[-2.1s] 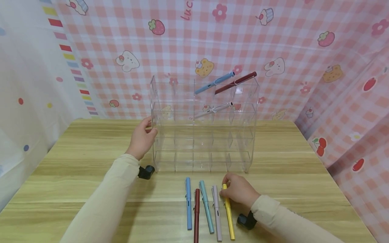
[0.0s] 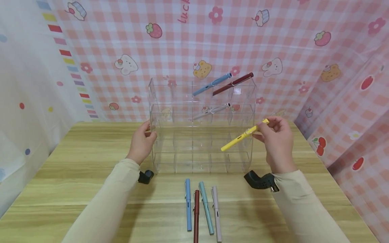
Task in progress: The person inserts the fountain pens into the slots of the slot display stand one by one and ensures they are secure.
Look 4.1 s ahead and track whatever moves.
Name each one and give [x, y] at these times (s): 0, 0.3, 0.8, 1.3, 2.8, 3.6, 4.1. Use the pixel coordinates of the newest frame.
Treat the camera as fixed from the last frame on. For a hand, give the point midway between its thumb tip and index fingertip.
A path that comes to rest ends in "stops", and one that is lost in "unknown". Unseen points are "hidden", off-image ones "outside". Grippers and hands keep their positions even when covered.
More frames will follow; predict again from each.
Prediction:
yellow fountain pen: [245, 135] [247, 124] [254, 106] [244, 106] [233, 111] stops
right hand: [257, 121] [263, 113] [269, 100] [259, 99] [243, 104] [243, 105] [248, 122]

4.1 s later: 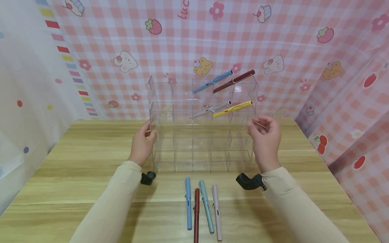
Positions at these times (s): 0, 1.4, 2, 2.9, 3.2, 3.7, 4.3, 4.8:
pale lilac fountain pen: [217, 212] [217, 212] [217, 212] [221, 211] [221, 208] [221, 195] [224, 164] [231, 139]
right hand: [249, 120] [212, 180] [210, 187] [211, 187] [213, 182] [216, 168] [229, 142] [245, 125]

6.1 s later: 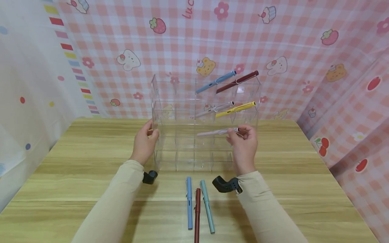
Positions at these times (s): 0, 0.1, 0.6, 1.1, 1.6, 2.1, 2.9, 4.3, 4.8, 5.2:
mint green fountain pen: [208, 206] [208, 206] [208, 206] [208, 206] [208, 206] [208, 206] [208, 206] [209, 206] [213, 208] [214, 201]
right hand: [231, 129] [230, 129] [225, 130] [224, 130] [224, 131] [225, 145] [205, 173] [200, 185] [202, 185] [207, 175]

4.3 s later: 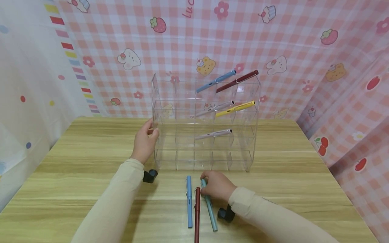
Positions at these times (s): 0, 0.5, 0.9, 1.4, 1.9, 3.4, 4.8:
mint green fountain pen: [209, 205] [212, 206] [214, 199] [220, 179] [238, 152] [248, 131] [233, 134]
right hand: [200, 184] [202, 184] [206, 174] [222, 156] [248, 136] [258, 128] [244, 130]

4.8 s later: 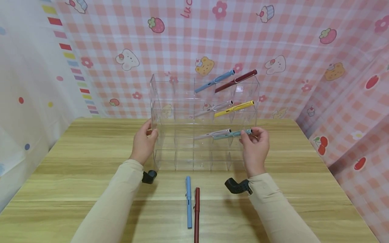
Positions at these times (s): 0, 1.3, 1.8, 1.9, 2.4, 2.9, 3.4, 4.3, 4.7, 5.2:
dark red fountain pen: [197, 215] [197, 215] [197, 215] [197, 215] [197, 215] [197, 215] [198, 216] [200, 214] [205, 216] [207, 212]
right hand: [243, 130] [247, 137] [225, 159] [220, 163] [202, 175] [195, 183] [192, 189] [192, 191] [195, 192] [197, 186]

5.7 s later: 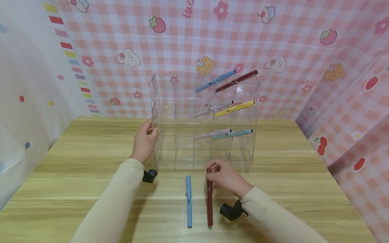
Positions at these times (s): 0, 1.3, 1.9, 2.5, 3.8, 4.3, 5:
dark red fountain pen: [210, 198] [226, 152] [223, 151] [216, 152] [212, 157] stops
right hand: [205, 170] [240, 141] [236, 143] [227, 147] [222, 152] [222, 154] [221, 167]

